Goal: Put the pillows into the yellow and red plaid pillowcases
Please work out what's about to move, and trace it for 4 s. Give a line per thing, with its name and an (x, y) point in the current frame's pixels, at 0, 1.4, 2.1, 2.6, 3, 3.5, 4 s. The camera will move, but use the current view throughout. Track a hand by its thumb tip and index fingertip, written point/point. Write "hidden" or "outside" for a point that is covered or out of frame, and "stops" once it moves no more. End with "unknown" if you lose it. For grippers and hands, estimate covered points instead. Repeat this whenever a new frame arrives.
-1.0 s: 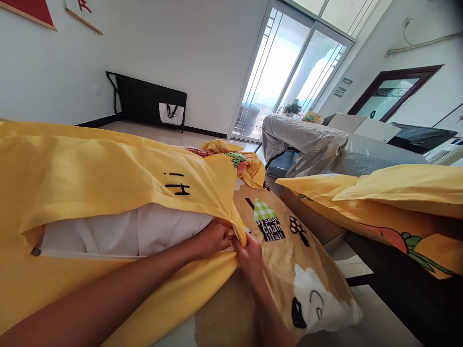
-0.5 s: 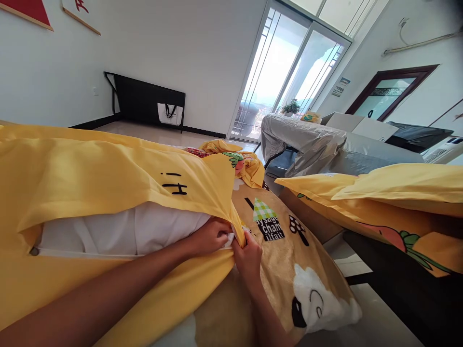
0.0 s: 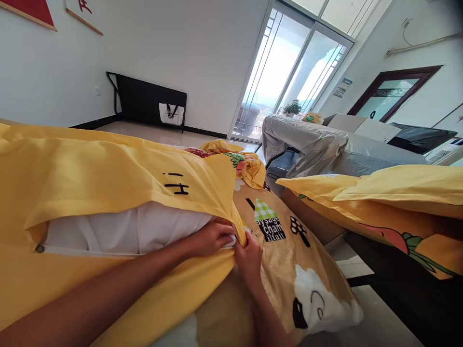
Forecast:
left hand: (235, 240)/(236, 246) (230, 241)/(239, 242) (232, 241)/(238, 242) (234, 240)/(241, 240) (235, 239)/(241, 239) (237, 240)/(243, 237) (215, 174)/(217, 190)
right hand: (234, 237)/(236, 241) (235, 237)/(236, 242) (234, 241)/(235, 246) (244, 241)/(241, 237) unknown

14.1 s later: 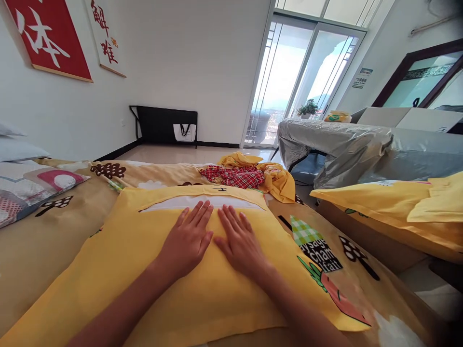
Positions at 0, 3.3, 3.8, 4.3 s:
left hand: (207, 234)/(212, 210) (158, 297)/(182, 266) unknown
right hand: (219, 239)/(220, 211) (255, 273)/(246, 246) (269, 260)/(268, 238) (270, 208)/(266, 196)

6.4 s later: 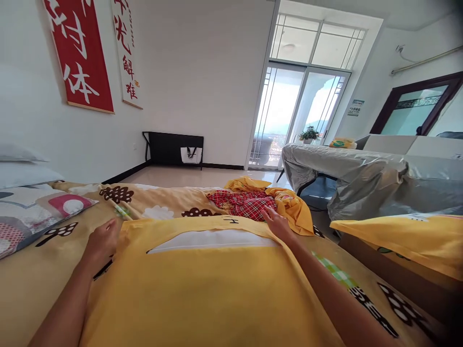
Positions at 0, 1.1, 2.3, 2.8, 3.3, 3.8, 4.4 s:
white pillow in yellow zippered pillowcase: (206, 284) (199, 290) (188, 291) stops
right hand: (262, 214)/(262, 209) (234, 238)/(233, 244) (155, 259)/(155, 258) (149, 255)/(156, 255) (153, 256)/(154, 255) (151, 253)/(154, 252) (153, 244)/(153, 246)

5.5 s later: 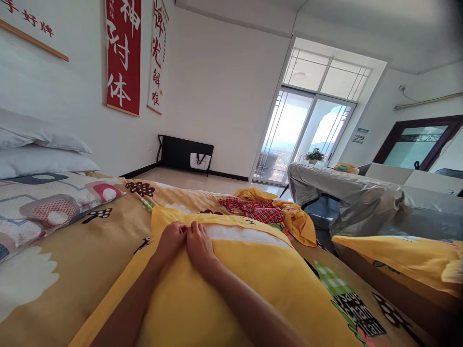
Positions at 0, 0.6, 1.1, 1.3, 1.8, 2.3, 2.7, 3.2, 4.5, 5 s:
white pillow in yellow zippered pillowcase: (217, 278) (218, 278) (218, 278) (217, 280) (216, 282) (217, 280) (221, 269) (249, 277) (274, 304) (272, 299)
left hand: (187, 229)/(187, 236) (187, 227)/(187, 232) (188, 230)/(188, 233) (187, 231)/(186, 236) (183, 231)/(181, 235) (181, 232)/(180, 235) (181, 230)/(178, 234) (239, 248)/(239, 237) (256, 264)/(244, 285) (247, 262)/(234, 282)
right hand: (190, 235)/(187, 233) (193, 234)/(191, 233) (195, 230)/(192, 230) (194, 230)/(191, 230) (202, 228)/(200, 231) (213, 226)/(211, 231) (230, 225)/(229, 231) (264, 254)/(251, 251) (328, 293)/(316, 288) (344, 286)/(336, 282)

